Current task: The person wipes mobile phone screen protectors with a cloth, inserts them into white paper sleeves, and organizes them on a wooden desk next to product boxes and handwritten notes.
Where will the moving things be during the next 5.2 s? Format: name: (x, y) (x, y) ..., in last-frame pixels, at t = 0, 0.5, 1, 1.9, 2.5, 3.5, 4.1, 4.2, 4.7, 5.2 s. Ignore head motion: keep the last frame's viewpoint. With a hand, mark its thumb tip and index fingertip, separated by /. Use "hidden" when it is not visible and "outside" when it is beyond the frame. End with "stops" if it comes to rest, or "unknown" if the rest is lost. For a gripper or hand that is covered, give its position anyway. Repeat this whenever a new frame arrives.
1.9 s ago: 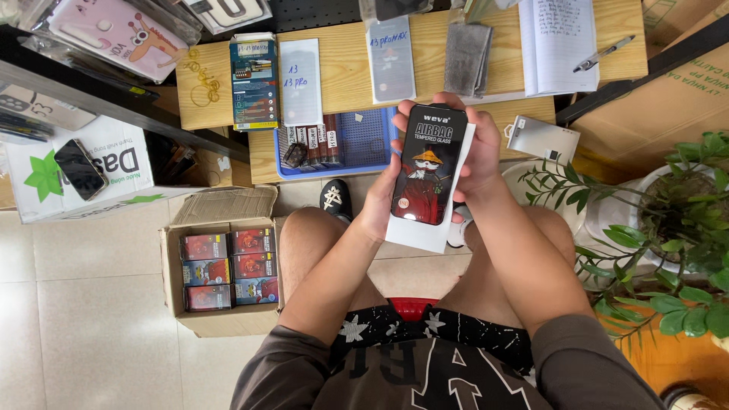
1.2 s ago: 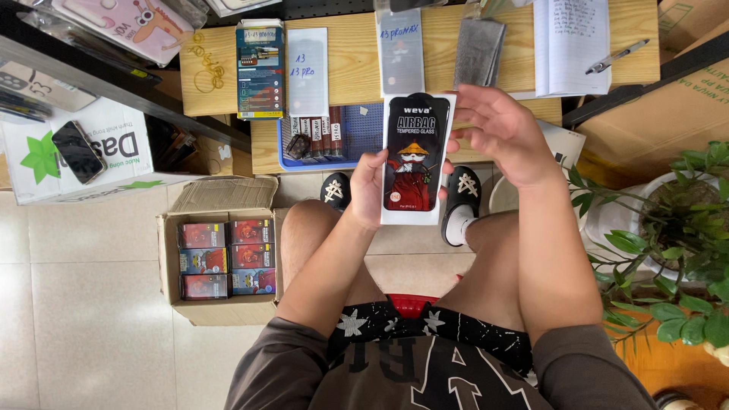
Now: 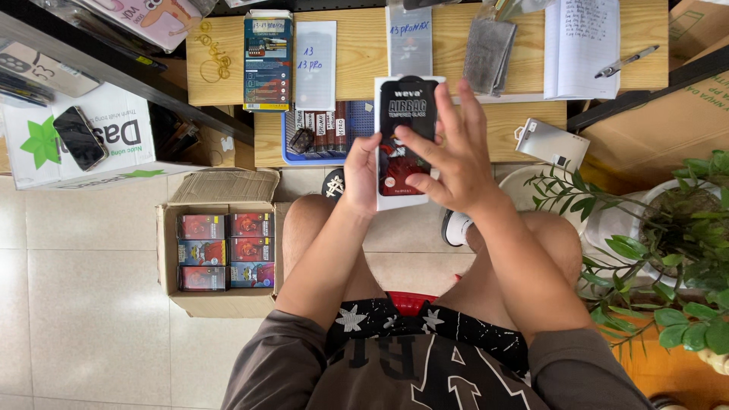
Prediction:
black printed screen protector: (407, 137) (368, 116) (421, 152) (419, 152) (426, 156) (416, 151) (410, 145) (404, 138) (374, 117) (378, 108)
white paper sleeve marked 13 / 13 Pro: (407, 145) (366, 125) (419, 155) (415, 155) (419, 158) (412, 155) (411, 150) (405, 143) (376, 122) (372, 113)
left hand: (381, 130)/(411, 128) (333, 109)/(385, 97) (391, 148)/(401, 161) (397, 134)/(437, 141) (409, 141)/(438, 129) (389, 134)/(435, 131) (379, 126)/(428, 126) (371, 120)/(421, 115) (345, 92)/(384, 88) (346, 91)/(385, 68)
right hand: (409, 184)/(394, 131) (373, 222)/(352, 181) (444, 167)/(432, 114) (430, 170)/(415, 123) (436, 155)/(428, 100) (447, 148)/(445, 92) (460, 146)/(447, 95) (456, 150)/(436, 102) (433, 167)/(402, 131) (436, 197)/(410, 162)

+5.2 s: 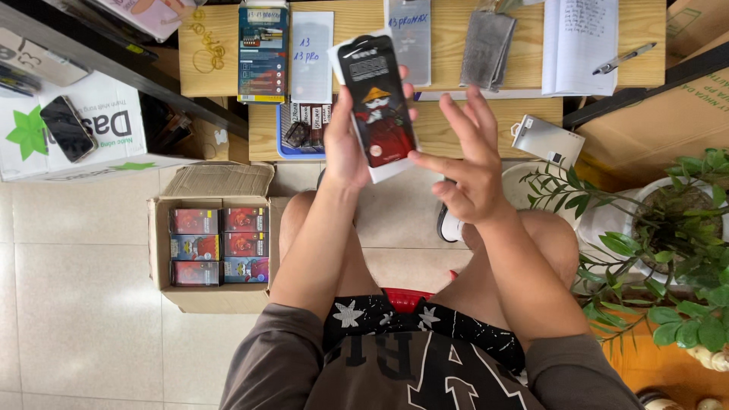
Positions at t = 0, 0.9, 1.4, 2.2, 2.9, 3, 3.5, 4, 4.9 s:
black printed screen protector: (377, 101) (383, 122) (398, 117) (439, 149) (383, 113) (388, 118) (421, 148) (404, 140) (423, 149)
white paper sleeve marked 13 / 13 Pro: (371, 107) (384, 132) (392, 127) (422, 159) (380, 125) (388, 132) (416, 155) (400, 151) (414, 156)
left hand: (345, 83)/(385, 61) (345, 102)/(411, 92) (374, 108)/(381, 68) (438, 195)/(434, 97) (349, 98)/(406, 88) (351, 97)/(409, 104) (400, 126)/(444, 131) (380, 118)/(424, 124) (405, 134)/(425, 110)
right hand: (436, 193)/(410, 157) (434, 238)/(426, 189) (406, 225)/(387, 183) (456, 203)/(423, 152) (383, 219)/(359, 177) (387, 203)/(362, 163) (458, 151)/(462, 85) (400, 193)/(379, 146) (464, 142)/(473, 79)

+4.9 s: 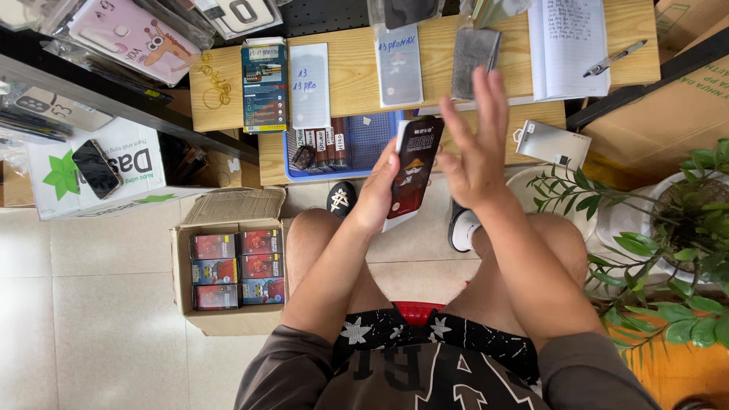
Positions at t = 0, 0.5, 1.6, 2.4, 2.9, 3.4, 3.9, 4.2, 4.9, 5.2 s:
black printed screen protector: (415, 166) (419, 166) (478, 152) (474, 150) (475, 152) (472, 152) (473, 149) (433, 141) (414, 160) (389, 145)
white paper sleeve marked 13 / 13 Pro: (407, 173) (409, 173) (399, 161) (401, 161) (403, 161) (403, 162) (407, 163) (430, 129) (414, 163) (389, 148)
left hand: (395, 154)/(414, 129) (401, 159)/(422, 128) (380, 135)/(396, 120) (383, 136)/(402, 120) (389, 138)/(408, 126) (389, 140)/(403, 119) (394, 144)/(408, 120) (428, 162)/(434, 125) (387, 148)/(435, 134) (360, 138)/(412, 115)
right hand: (447, 158)/(449, 100) (449, 144)/(446, 87) (532, 112)/(475, 89) (527, 112)/(475, 84) (529, 114)/(479, 86) (526, 110)/(481, 87) (530, 108)/(485, 84) (433, 140)/(444, 100) (488, 101)/(483, 85) (504, 86)/(506, 75)

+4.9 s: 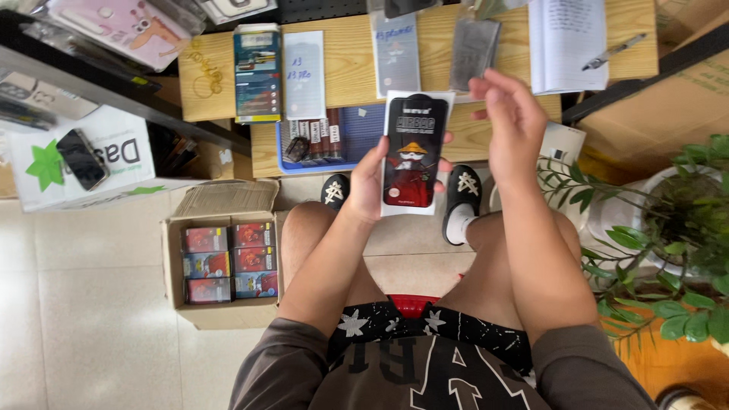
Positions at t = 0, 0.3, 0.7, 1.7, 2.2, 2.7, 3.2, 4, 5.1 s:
black printed screen protector: (413, 151) (389, 135) (383, 141) (410, 162) (390, 132) (349, 119) (419, 151) (424, 156) (367, 128)
white paper sleeve marked 13 / 13 Pro: (413, 155) (389, 139) (383, 143) (404, 168) (388, 137) (343, 118) (415, 152) (422, 142) (360, 125)
gray wiping cloth: (474, 55) (474, 55) (477, 63) (397, 126) (364, 154) (360, 193) (447, 122) (447, 119) (395, 160)
left hand: (387, 138)/(436, 124) (359, 128)/(412, 105) (344, 121)/(410, 119) (397, 133)/(413, 116) (365, 131)/(388, 120) (317, 112)/(365, 87) (406, 139)/(429, 115) (415, 149)/(436, 125) (343, 119)/(357, 94)
right hand: (490, 91)/(485, 75) (504, 77)/(507, 66) (484, 72)/(498, 64) (410, 134)/(395, 120) (384, 163)/(370, 146) (392, 193)/(377, 184) (457, 107)/(469, 93) (456, 101)/(460, 99) (390, 148)/(407, 150)

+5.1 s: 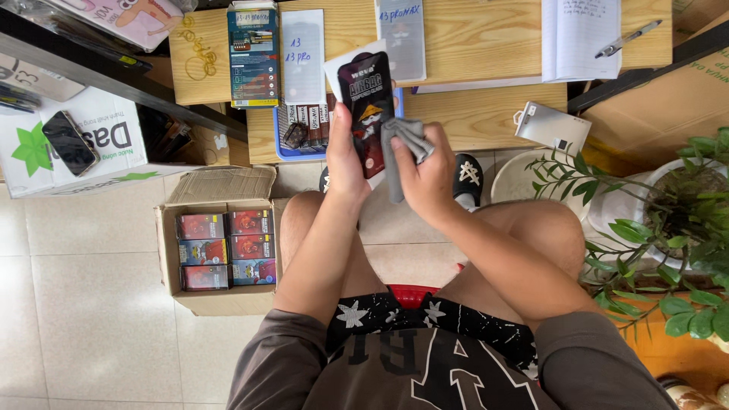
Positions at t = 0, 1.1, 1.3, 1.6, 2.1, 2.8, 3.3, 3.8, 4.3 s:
black printed screen protector: (370, 114) (374, 113) (378, 118) (418, 154) (413, 137) (354, 103) (370, 119) (382, 130) (397, 136)
white paper sleeve marked 13 / 13 Pro: (363, 112) (371, 111) (374, 121) (408, 160) (411, 137) (350, 101) (369, 117) (382, 128) (396, 132)
gray wiping cloth: (403, 150) (379, 186) (441, 136) (436, 103) (462, 90) (373, 167) (485, 105) (489, 54) (473, 46)
left hand: (345, 104)/(360, 78) (343, 98)/(391, 92) (347, 96)/(391, 83) (411, 122)/(420, 93) (396, 123)/(415, 94) (323, 96)/(369, 74) (320, 88)/(394, 83) (342, 109)/(403, 89) (356, 110)/(419, 98)
right hand: (395, 136)/(412, 139) (368, 172)/(379, 173) (435, 119)/(455, 124) (409, 118)/(419, 95) (471, 97)/(466, 83) (368, 206)/(355, 189) (513, 72)/(502, 68) (490, 57)/(507, 20) (469, 52)/(462, 47)

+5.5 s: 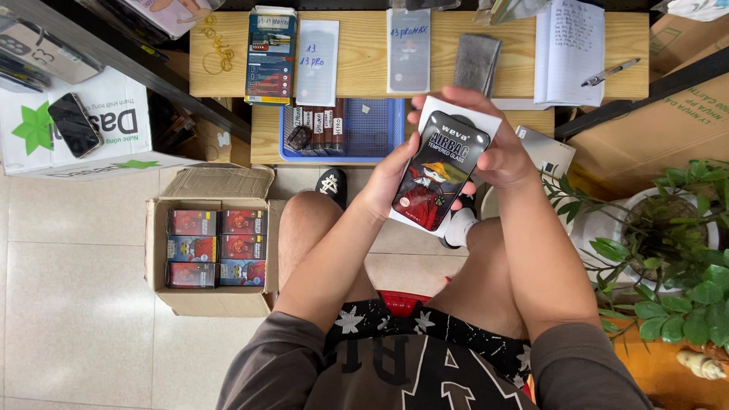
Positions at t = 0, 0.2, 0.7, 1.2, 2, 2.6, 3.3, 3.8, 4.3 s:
black printed screen protector: (440, 171) (444, 180) (449, 181) (508, 95) (499, 98) (500, 93) (495, 101) (477, 100) (438, 128)
white paper sleeve marked 13 / 13 Pro: (442, 167) (448, 177) (450, 182) (410, 146) (412, 142) (413, 152) (429, 170) (439, 180) (430, 161)
left hand: (419, 128)/(465, 143) (428, 141)/(471, 154) (437, 147)/(453, 151) (400, 120)/(401, 137) (408, 127)/(405, 129) (416, 129)/(411, 137) (434, 154)/(415, 167) (447, 155)/(445, 159) (429, 131)/(424, 140)
right hand: (482, 173)/(447, 93) (486, 185)/(456, 115) (501, 158)/(451, 106) (560, 77)/(516, 32) (554, 61)/(503, 44) (554, 57)/(508, 33) (546, 65)/(492, 50) (523, 70)/(484, 43) (472, 102)/(449, 94)

